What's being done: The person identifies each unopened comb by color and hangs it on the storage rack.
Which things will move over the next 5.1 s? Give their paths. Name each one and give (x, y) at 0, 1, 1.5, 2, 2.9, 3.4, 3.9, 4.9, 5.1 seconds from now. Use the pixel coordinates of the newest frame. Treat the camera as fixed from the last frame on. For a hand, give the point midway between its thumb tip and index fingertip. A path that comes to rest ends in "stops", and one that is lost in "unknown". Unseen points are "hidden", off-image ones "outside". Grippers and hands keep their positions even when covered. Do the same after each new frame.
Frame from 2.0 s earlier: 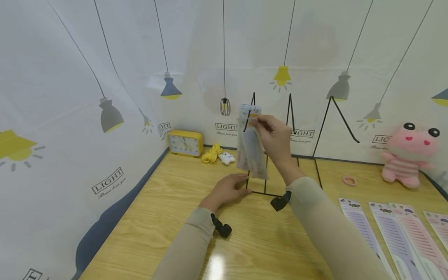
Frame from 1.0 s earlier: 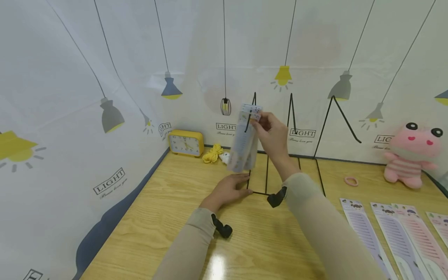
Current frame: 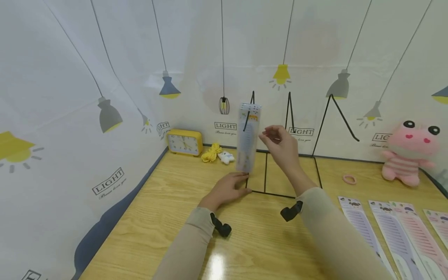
packaged purple comb: (363, 231) (363, 231) (363, 231) (363, 231) (376, 246) (378, 248) (380, 248) (376, 245) (375, 245)
right hand: (261, 133) (306, 159) (343, 187) (344, 196) (342, 198) (344, 199) (354, 192) (351, 194) (351, 195)

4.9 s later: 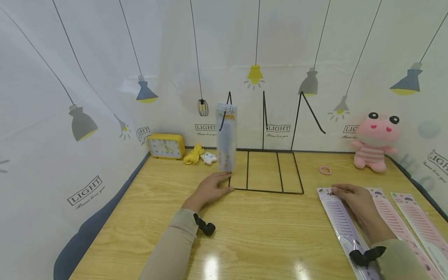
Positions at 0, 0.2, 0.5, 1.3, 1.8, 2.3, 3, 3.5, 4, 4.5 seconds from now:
packaged purple comb: (344, 229) (344, 229) (343, 224) (312, 201) (282, 170) (271, 160) (266, 158) (263, 151) (261, 141) (260, 136)
right hand: (327, 184) (326, 186) (323, 180) (304, 158) (285, 142) (277, 131) (273, 128) (271, 124) (270, 115) (269, 111)

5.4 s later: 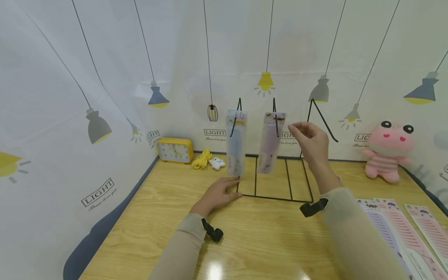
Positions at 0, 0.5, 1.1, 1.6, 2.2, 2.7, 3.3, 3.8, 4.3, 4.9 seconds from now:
packaged purple comb: (386, 236) (386, 236) (386, 236) (386, 236) (381, 244) (382, 244) (382, 245) (381, 240) (386, 232) (364, 211)
right hand: (288, 127) (301, 149) (345, 195) (364, 202) (354, 206) (357, 206) (358, 211) (358, 209) (366, 192) (346, 176)

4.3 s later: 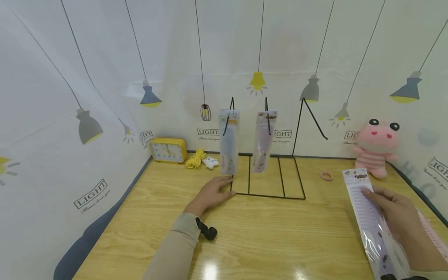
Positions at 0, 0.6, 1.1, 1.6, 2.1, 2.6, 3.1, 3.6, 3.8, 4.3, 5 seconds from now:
packaged purple comb: (370, 223) (347, 202) (318, 184) (289, 173) (284, 166) (281, 162) (268, 153) (264, 147) (264, 144) stops
right hand: (355, 188) (336, 173) (307, 160) (282, 151) (276, 148) (275, 144) (269, 135) stops

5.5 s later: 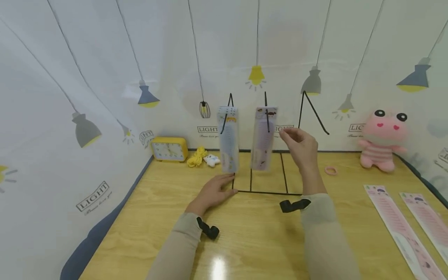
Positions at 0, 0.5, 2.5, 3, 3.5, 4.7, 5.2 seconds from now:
packaged pink comb: (399, 229) (399, 229) (393, 229) (385, 222) (381, 218) (306, 174) (291, 169)
right hand: (279, 132) (288, 140) (378, 201) (370, 195) (367, 192) (299, 157) (287, 152)

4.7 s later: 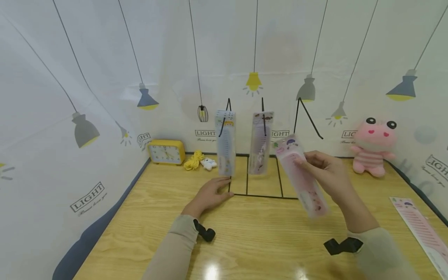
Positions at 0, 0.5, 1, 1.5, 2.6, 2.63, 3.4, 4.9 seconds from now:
packaged pink comb: (301, 176) (287, 171) (279, 167) (275, 164) (260, 147) stops
right hand: (294, 160) (282, 155) (275, 153) (273, 152) (264, 136) (264, 136) (269, 134) (299, 151)

